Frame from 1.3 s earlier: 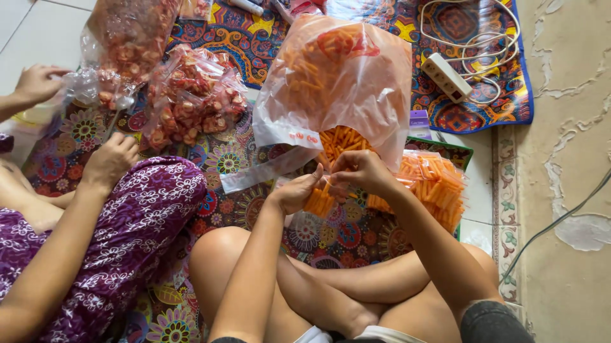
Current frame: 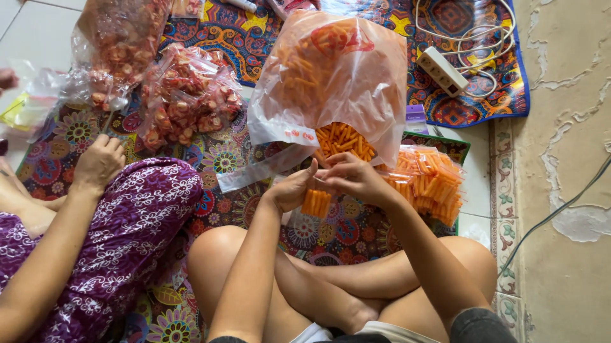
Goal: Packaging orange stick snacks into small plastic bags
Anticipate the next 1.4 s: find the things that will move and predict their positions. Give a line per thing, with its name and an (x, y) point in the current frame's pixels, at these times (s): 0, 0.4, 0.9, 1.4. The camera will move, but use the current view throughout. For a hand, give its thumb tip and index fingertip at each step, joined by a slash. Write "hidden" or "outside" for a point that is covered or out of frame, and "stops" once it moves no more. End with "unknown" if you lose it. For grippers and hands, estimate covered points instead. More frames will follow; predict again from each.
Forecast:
left hand: (318, 153)/(336, 179) (304, 150)/(333, 171) (300, 145)/(329, 165) (300, 149)/(327, 168)
right hand: (329, 182)/(329, 181) (340, 151)/(343, 151) (340, 131)/(339, 126) (328, 144)/(329, 139)

